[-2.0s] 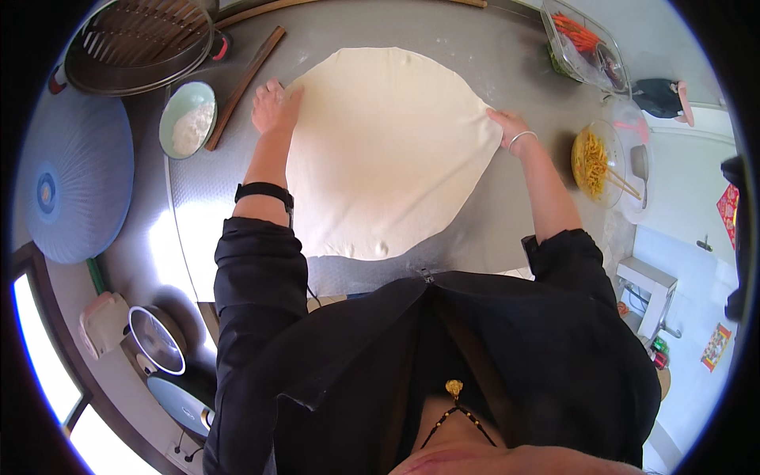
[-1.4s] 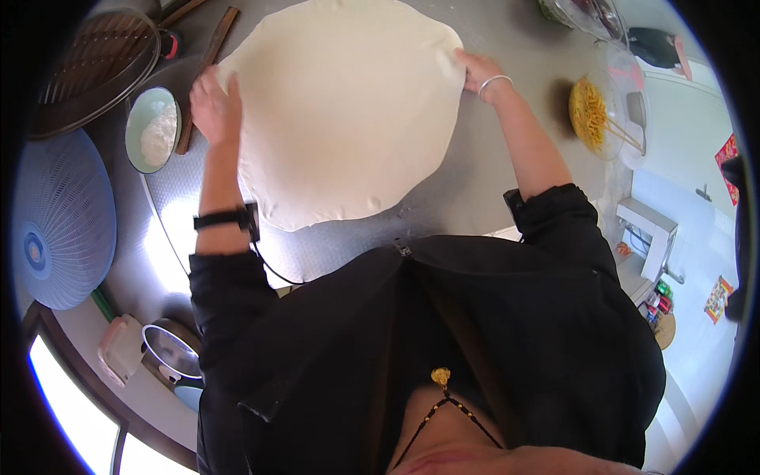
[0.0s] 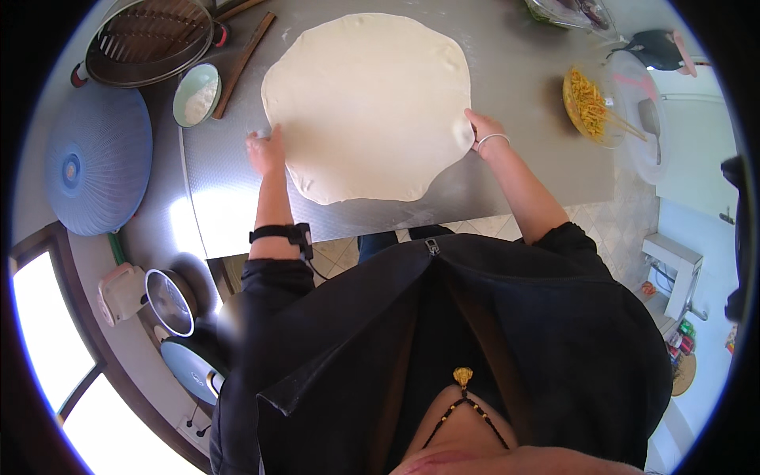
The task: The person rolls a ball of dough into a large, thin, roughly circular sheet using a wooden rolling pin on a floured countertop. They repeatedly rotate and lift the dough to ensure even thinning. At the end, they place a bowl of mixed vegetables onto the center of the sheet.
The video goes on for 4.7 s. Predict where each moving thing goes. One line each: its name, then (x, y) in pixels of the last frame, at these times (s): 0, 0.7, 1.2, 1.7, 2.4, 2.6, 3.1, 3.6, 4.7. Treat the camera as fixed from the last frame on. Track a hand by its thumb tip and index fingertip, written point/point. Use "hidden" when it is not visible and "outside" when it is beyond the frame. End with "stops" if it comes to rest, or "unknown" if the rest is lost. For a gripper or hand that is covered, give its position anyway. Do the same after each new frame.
rolled dough sheet: (367, 107) (373, 107) (369, 101) (359, 91) (359, 86) (357, 85) (362, 96) (365, 103) (371, 122)
left hand: (278, 127)/(262, 134) (276, 88)/(262, 90) (280, 85)/(275, 92) (270, 79)/(259, 89) (287, 59)/(279, 70) (272, 58)/(265, 69) (340, 141)/(337, 106) (301, 155)/(290, 159) (281, 193)/(280, 199)
right hand: (464, 110)/(463, 118) (465, 57)/(476, 54) (403, 26)/(415, 28) (409, 11)/(418, 11) (365, 12)/(379, 14) (372, 9)/(386, 7) (422, 81)/(417, 50) (457, 101)/(470, 99) (471, 142)/(471, 146)

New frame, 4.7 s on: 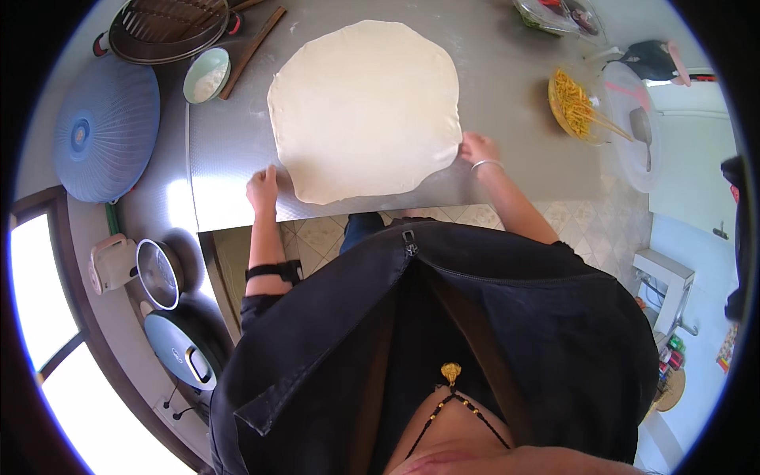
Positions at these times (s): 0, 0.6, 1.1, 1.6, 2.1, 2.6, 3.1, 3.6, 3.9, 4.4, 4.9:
rolled dough sheet: (365, 112) (361, 108) (357, 98) (367, 99) (358, 94) (381, 93) stops
glass mixing bowl: (577, 103) (577, 103) (577, 103) (577, 103) (577, 103) (577, 103) (577, 103) (577, 100) (557, 99) (384, 134) (350, 153)
pair of wooden chopsticks: (607, 125) (607, 125) (607, 125) (607, 125) (607, 125) (607, 125) (607, 125) (602, 120) (594, 119) (452, 100) (398, 96)
shredded vegetable filling: (569, 102) (569, 102) (569, 102) (569, 102) (569, 102) (569, 102) (569, 102) (568, 102) (546, 100) (375, 143) (348, 162)
left hand: (275, 174)/(274, 181) (270, 134)/(264, 141) (310, 104)/(289, 79) unknown
right hand: (458, 136)/(458, 140) (464, 94)/(472, 97) (418, 91)/(438, 67) (414, 66)/(434, 47) (389, 46)/(409, 26) (426, 80)/(447, 57) (498, 142)/(495, 140) (587, 122)/(577, 113) (572, 124)/(565, 108) (429, 109)/(406, 96) (391, 117)/(368, 108)

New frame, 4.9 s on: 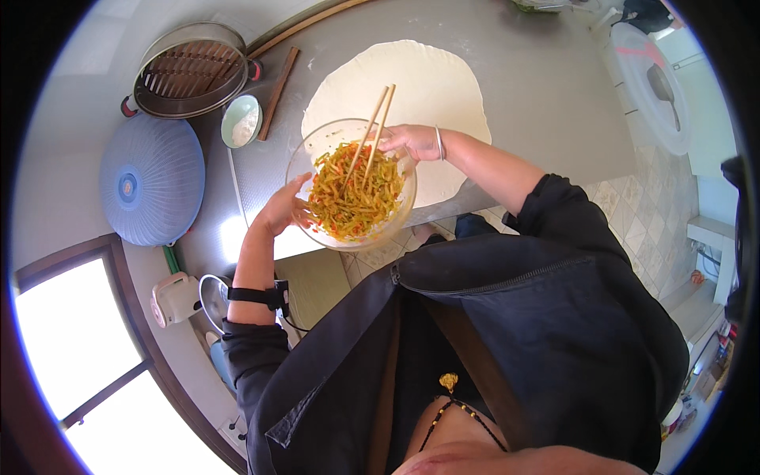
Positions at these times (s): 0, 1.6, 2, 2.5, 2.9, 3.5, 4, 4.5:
glass mixing bowl: (351, 184) (364, 152) (368, 152) (362, 154) (350, 146) (355, 150) (352, 146) (347, 146)
pair of wooden chopsticks: (373, 128) (460, 187) (488, 229) (505, 235) (458, 197) (487, 155) (504, 174) (490, 166)
shredded vegetable filling: (354, 191) (399, 183) (408, 199) (420, 215) (415, 205) (423, 217) stops
left hand: (299, 175)/(311, 178) (315, 144)/(322, 103) (312, 141)/(317, 103) (298, 147)/(301, 115) (283, 148)/(281, 125) (289, 139)/(290, 130) (281, 143)/(283, 129) (278, 153)/(278, 132)
right hand: (377, 147)/(362, 140) (427, 169)/(420, 160) (464, 200)/(457, 191) (481, 188)/(472, 180) (453, 171)/(441, 161) (468, 129)/(456, 113) (485, 143)/(470, 130) (476, 147)/(458, 132)

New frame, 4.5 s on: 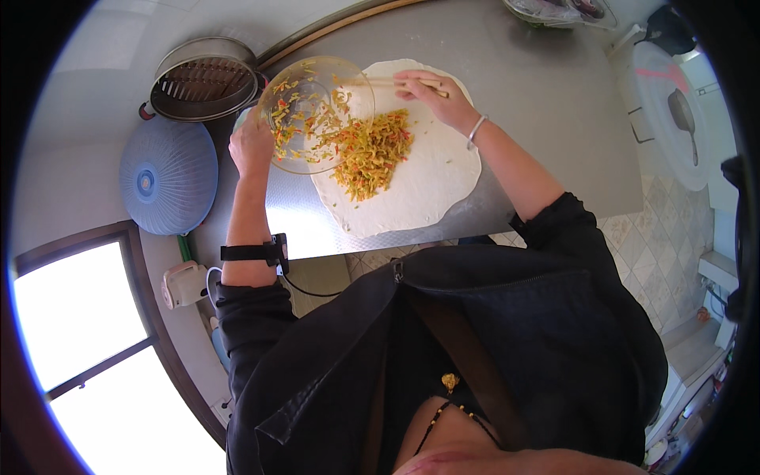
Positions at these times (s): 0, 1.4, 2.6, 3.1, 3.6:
pair of wooden chopsticks: (394, 83) (379, 83) (344, 115) (353, 70) (354, 43)
left hand: (259, 119)/(261, 104) (269, 126)/(265, 116) (263, 124)/(258, 114) (259, 127)/(254, 117) (258, 131)/(253, 120)
right hand: (411, 92)/(399, 87) (371, 80)/(361, 82) (340, 119)/(333, 116) (343, 72)/(336, 69) (354, 45)/(346, 46)

